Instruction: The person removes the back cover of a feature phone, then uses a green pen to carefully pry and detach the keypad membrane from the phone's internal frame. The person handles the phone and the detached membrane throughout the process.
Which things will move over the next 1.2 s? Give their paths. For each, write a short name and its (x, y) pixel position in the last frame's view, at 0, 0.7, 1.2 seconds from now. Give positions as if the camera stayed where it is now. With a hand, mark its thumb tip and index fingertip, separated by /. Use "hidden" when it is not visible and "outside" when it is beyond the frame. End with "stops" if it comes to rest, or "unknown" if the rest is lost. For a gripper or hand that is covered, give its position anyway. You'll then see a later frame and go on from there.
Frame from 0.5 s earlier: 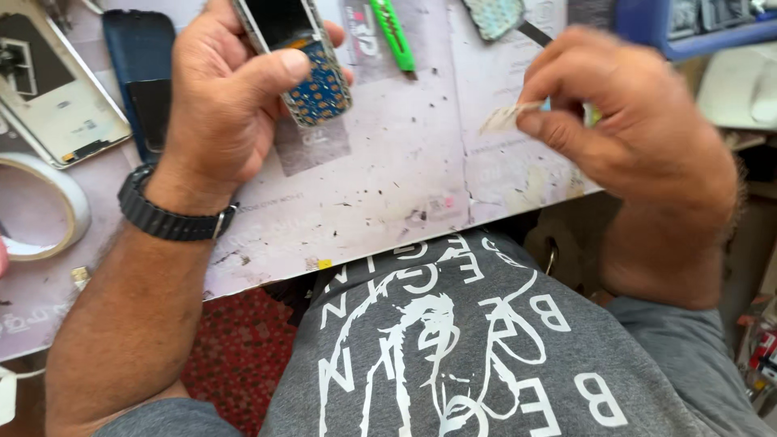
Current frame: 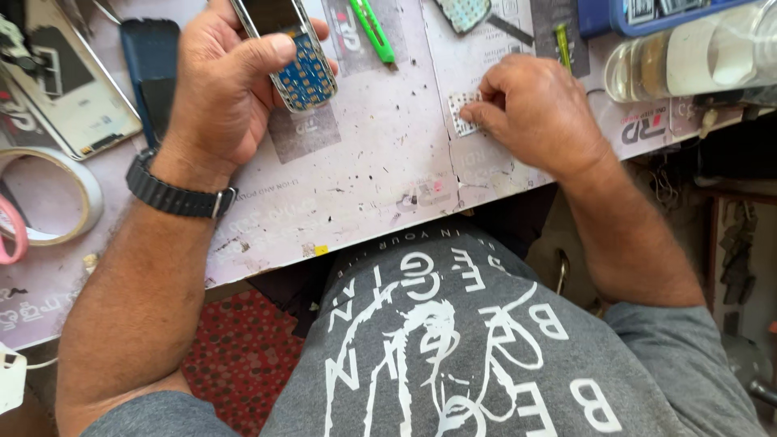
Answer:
opened feature phone with blue circuit board: (291, 51) (264, 24) (251, 18)
white keypad membrane: (465, 113) (436, 129) (436, 129)
left hand: (286, 44)/(291, 2) (224, 4)/outside outside
right hand: (459, 114)/(488, 105) (443, 123)/(465, 126) (465, 162)/(467, 157)

